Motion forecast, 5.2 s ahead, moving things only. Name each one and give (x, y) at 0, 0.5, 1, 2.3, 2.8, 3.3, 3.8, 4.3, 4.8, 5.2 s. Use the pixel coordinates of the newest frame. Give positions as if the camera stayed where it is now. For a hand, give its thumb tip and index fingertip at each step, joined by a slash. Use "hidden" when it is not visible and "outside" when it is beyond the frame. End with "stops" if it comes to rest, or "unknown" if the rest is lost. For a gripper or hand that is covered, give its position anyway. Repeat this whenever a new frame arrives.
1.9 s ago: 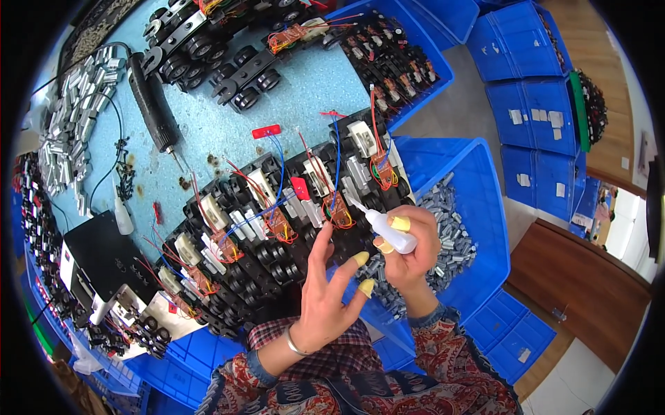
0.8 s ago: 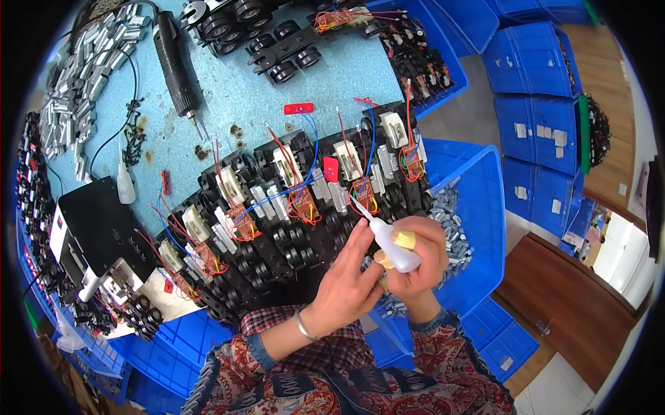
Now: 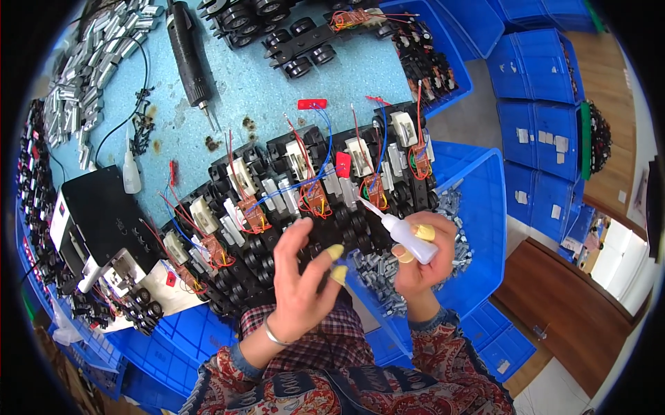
white glue bottle with thin nozzle: (409, 239) (378, 219) (357, 244) (323, 254) (308, 245) (321, 267) (273, 256) (282, 269) (280, 273) (260, 270)
left hand: (339, 269)/(337, 251) (320, 264)/(315, 245) (311, 267)/(308, 250) (298, 276)/(290, 257) (291, 275)/(275, 253) (305, 279)/(297, 256) (317, 280)/(310, 243) (316, 278)/(308, 242) (309, 292)/(303, 266) (263, 306)/(246, 286)
right hand: (389, 241)/(414, 227) (365, 223)/(384, 204) (347, 246)/(366, 230) (321, 258)/(317, 243) (300, 245)/(304, 234) (304, 269)/(315, 254) (269, 258)/(266, 243) (281, 266)/(273, 255) (272, 276)/(273, 261) (256, 276)/(251, 262)

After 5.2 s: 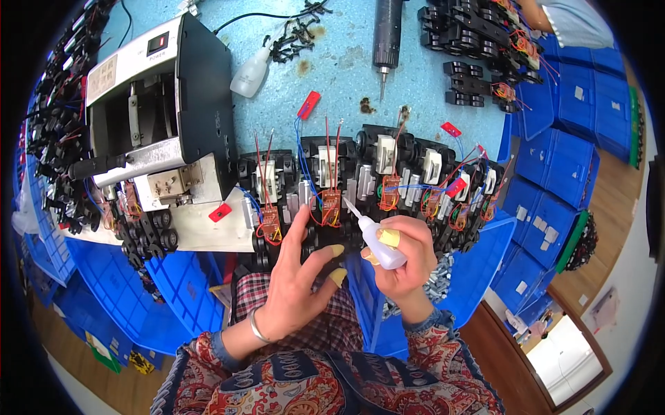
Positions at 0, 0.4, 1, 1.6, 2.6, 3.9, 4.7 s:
white glue bottle with thin nozzle: (381, 243) (382, 242) (351, 248) (349, 255) (323, 262) (294, 273) (159, 222)
left hand: (337, 275)/(337, 252) (350, 277)/(353, 253) (353, 270)/(358, 234) (358, 272)/(361, 235) (307, 283)/(305, 264) (317, 287)/(313, 264) (172, 237)/(154, 221)
right hand: (363, 246)/(385, 233) (363, 242)/(385, 229) (338, 250)/(351, 238) (337, 256)/(348, 243) (307, 269)/(317, 254) (290, 275)/(286, 261) (157, 228)/(156, 209)

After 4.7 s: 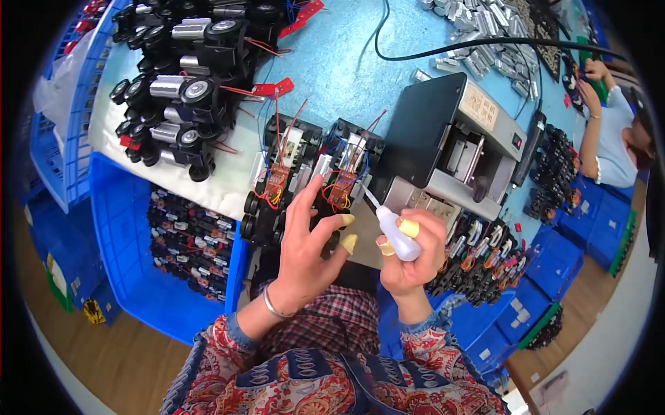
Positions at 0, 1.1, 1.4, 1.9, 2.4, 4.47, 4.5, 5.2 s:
white glue bottle with thin nozzle: (397, 233) (395, 248) (366, 227) (364, 235) (364, 231) (379, 248) (395, 256) (537, 338)
black toy truck chassis with silver tanks: (277, 181) (277, 181) (277, 181) (277, 181) (277, 181) (277, 181) (277, 181) (188, 268)
left hand: (346, 240)/(345, 220) (353, 256)/(359, 235) (355, 258)/(360, 236) (357, 258)/(363, 229) (351, 265)/(356, 248) (306, 248)/(299, 212) (301, 246)/(290, 209) (199, 331)/(234, 255)
right hand: (380, 235)/(404, 222) (370, 243)/(399, 228) (352, 224)/(366, 210) (343, 233)/(364, 217) (336, 232)/(362, 214) (361, 261)/(389, 228) (379, 266)/(401, 233) (548, 359)/(553, 326)

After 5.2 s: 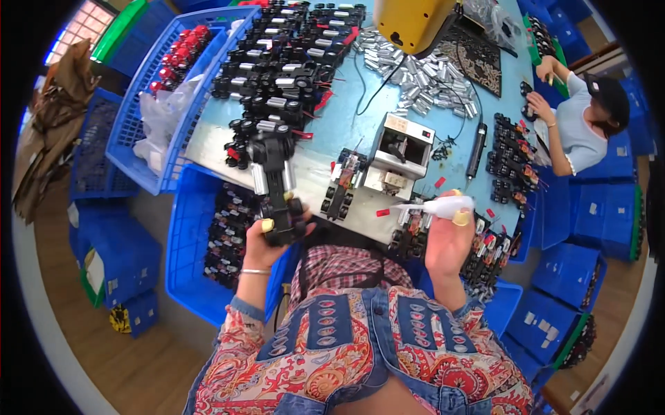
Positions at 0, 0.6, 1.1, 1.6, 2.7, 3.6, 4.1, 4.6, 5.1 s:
white glue bottle with thin nozzle: (447, 207) (421, 252) (416, 248) (428, 255) (518, 226) (411, 181) (411, 181) hidden hidden
black toy truck chassis with silver tanks: (276, 185) (339, 159) (341, 156) (337, 158) (323, 146) (327, 192) (311, 217) (284, 187) (240, 166)
small black plastic pin: hidden hidden hidden hidden hidden (434, 157) (446, 143) (361, 202) (309, 197)
left hand: (271, 216)/(293, 194) (291, 175)/(368, 166) (292, 174)/(373, 167) (289, 190)/(372, 169) (282, 205)/(371, 164) (292, 243)/(334, 194) (282, 265)/(327, 209) (245, 228)/(316, 190) (208, 200)/(274, 161)
right hand: (459, 214)/(450, 194) (410, 273)/(433, 238) (397, 257)/(426, 234) (410, 271)/(436, 239) (520, 236)/(516, 215) (439, 159)/(440, 155) (448, 148)/(446, 144) (366, 209)/(369, 196) (318, 201)/(319, 192)

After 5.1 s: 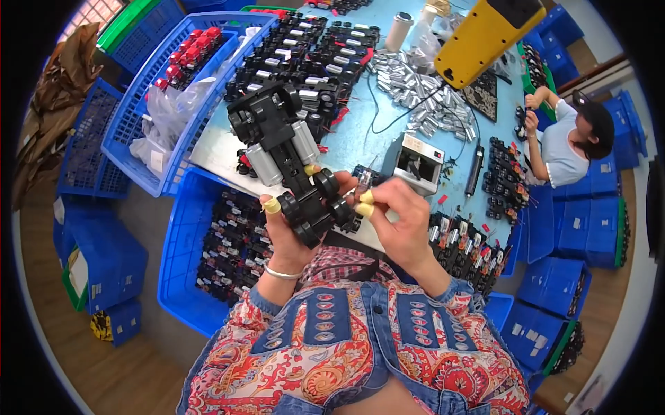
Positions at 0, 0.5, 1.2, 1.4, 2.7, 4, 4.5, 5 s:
white glue bottle with thin nozzle: (452, 193) (452, 193) (452, 193) (452, 193) (452, 193) (452, 193) (452, 193) (476, 251)
black toy truck chassis with silver tanks: (289, 166) (274, 165) (260, 156) (254, 151) (233, 133) hidden hidden hidden
black toy truck chassis with silver tanks: (362, 187) hidden hidden hidden hidden (359, 189) (344, 196) (415, 199)
small black plastic pin: (355, 202) (312, 201) (300, 191) (294, 183) hidden hidden hidden hidden
left hand: (254, 197)/(321, 165) (267, 217)/(310, 161) (250, 193)/(292, 154) (243, 185)/(287, 149) (220, 144)/(249, 136) (353, 207)/(341, 181) (301, 193)/(334, 188) (362, 172)/(409, 168)
right hand: (363, 206)/(367, 198) (325, 205)/(334, 200) (315, 193)/(312, 183) (306, 188)/(303, 179) (306, 161)/(305, 161) (433, 232)/(440, 226) (436, 199)/(448, 185) (467, 261)/(480, 237)

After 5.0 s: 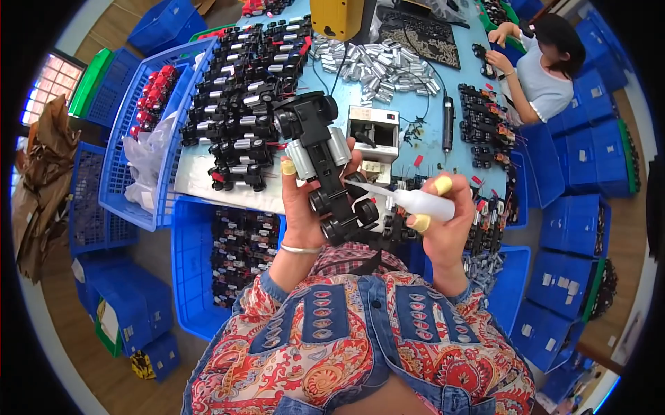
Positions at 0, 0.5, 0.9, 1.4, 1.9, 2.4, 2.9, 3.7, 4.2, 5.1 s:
white glue bottle with thin nozzle: (423, 204) (408, 224) (404, 227) (409, 225) (415, 225) (441, 207) (408, 165) hidden hidden hidden
black toy truck chassis with silver tanks: (323, 166) (316, 164) (316, 166) (319, 162) (322, 160) (330, 150) (290, 169) (291, 184) (278, 147) (257, 152)
small black plastic pin: hidden hidden hidden hidden hidden hidden hidden (431, 146) (335, 178) (298, 178)
left hand: (281, 157)/(338, 137) (269, 160)/(331, 135) (271, 163)/(331, 139) (271, 163)/(332, 133) (284, 182)/(331, 118) (292, 172)/(334, 116) (256, 179)/(289, 138) (259, 195)/(286, 155) (241, 162)/(281, 118) (221, 177)/(262, 122)
right hand: (415, 218)/(429, 188) (389, 229)/(411, 209) (386, 235)/(406, 215) (391, 239)/(417, 213) (395, 234)/(415, 210) (439, 210)/(451, 186) (408, 169)/(409, 158) (431, 148)/(430, 145) (346, 181)/(342, 176) (312, 185)/(315, 177)

